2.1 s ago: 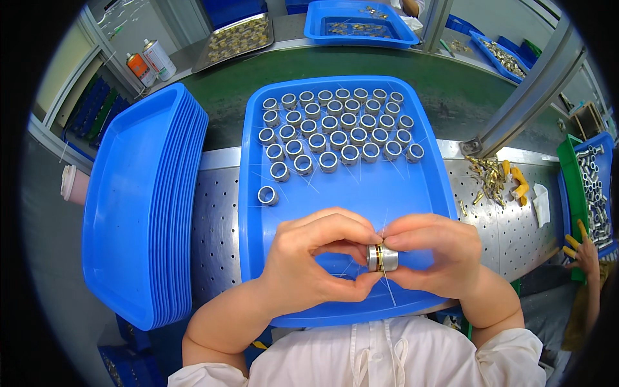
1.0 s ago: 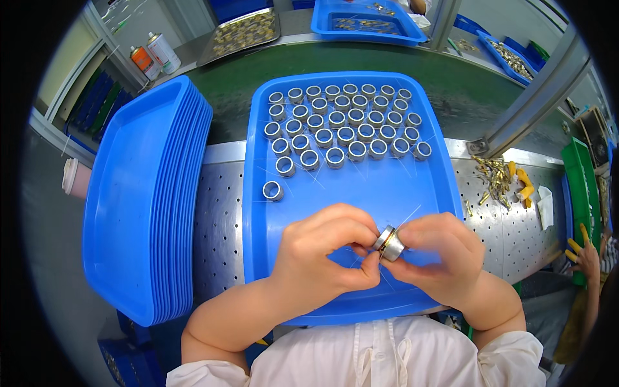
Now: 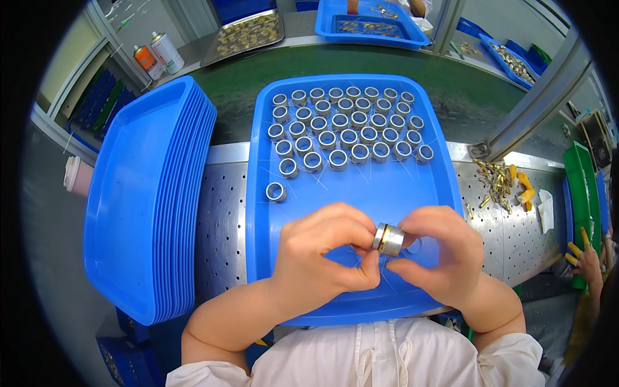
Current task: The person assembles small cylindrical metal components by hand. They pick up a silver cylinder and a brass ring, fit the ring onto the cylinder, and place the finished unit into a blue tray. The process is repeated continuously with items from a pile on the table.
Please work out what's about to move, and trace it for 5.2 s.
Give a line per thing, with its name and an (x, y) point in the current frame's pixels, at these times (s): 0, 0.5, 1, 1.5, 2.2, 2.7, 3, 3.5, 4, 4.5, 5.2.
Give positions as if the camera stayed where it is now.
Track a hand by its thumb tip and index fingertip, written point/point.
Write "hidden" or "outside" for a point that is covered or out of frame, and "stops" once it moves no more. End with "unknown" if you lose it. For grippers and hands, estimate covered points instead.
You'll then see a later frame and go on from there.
silver cylinder with brass ring: (389, 240) (390, 235) (389, 241) (386, 240) (387, 241) (395, 239) (393, 254) (391, 260) (392, 256) (391, 260) (392, 250)
left hand: (370, 251)/(370, 242) (374, 249)/(378, 234) (371, 250)/(374, 241) (370, 251)/(374, 239) (371, 251)/(375, 240) (380, 268)/(385, 218) (379, 275)/(390, 232) (377, 282)/(388, 242) (379, 275)/(384, 240) (380, 274)/(380, 243) (376, 277)/(386, 231)
right hand: (391, 260)/(402, 227) (394, 251)/(401, 231) (390, 257)/(405, 232) (386, 260)/(400, 230) (391, 256)/(401, 235) (397, 256)/(408, 231) (396, 263)/(399, 238) (397, 269)/(400, 244) (395, 271)/(396, 239) (393, 271)/(394, 240) (393, 265)/(396, 231)

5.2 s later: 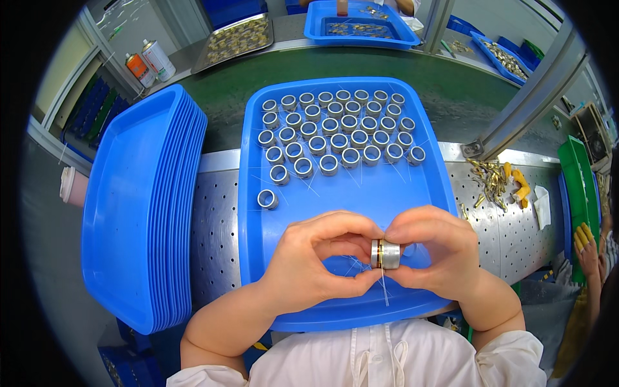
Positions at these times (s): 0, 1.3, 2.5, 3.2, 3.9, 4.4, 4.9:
silver cylinder with brass ring: (385, 254) (388, 252) (384, 240) (384, 248) (379, 244) (384, 249) (384, 243)
left hand: (370, 282)/(378, 236) (366, 261)/(369, 248) (361, 257)/(370, 240) (362, 259)/(367, 245) (362, 254)/(366, 243) (366, 258)/(367, 247) (363, 254)/(368, 241)
right hand: (387, 270)/(388, 236) (378, 275)/(400, 246) (387, 257)/(393, 230) (379, 269)/(395, 239) (381, 261)/(392, 242) (380, 265)/(396, 239) (392, 255)/(391, 245)

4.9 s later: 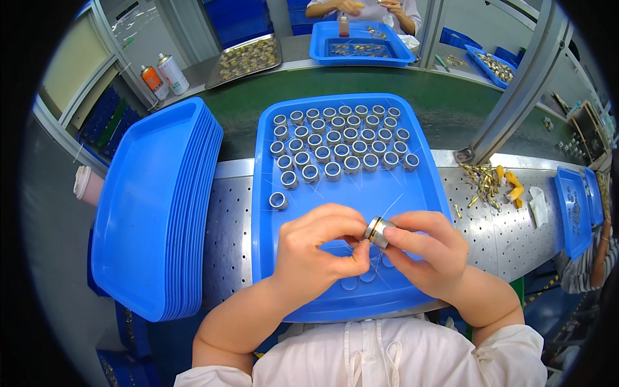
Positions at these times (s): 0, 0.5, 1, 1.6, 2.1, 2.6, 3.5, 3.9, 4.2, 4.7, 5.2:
right hand: (388, 246)/(385, 230) (379, 254)/(388, 221) (385, 245)/(385, 225) (384, 247)/(390, 221) (378, 256)/(389, 224) (388, 244)/(385, 227) (381, 250)/(391, 223) (382, 250)/(386, 235) (381, 251)/(390, 221) (382, 248)/(389, 222) (389, 240)/(388, 220)

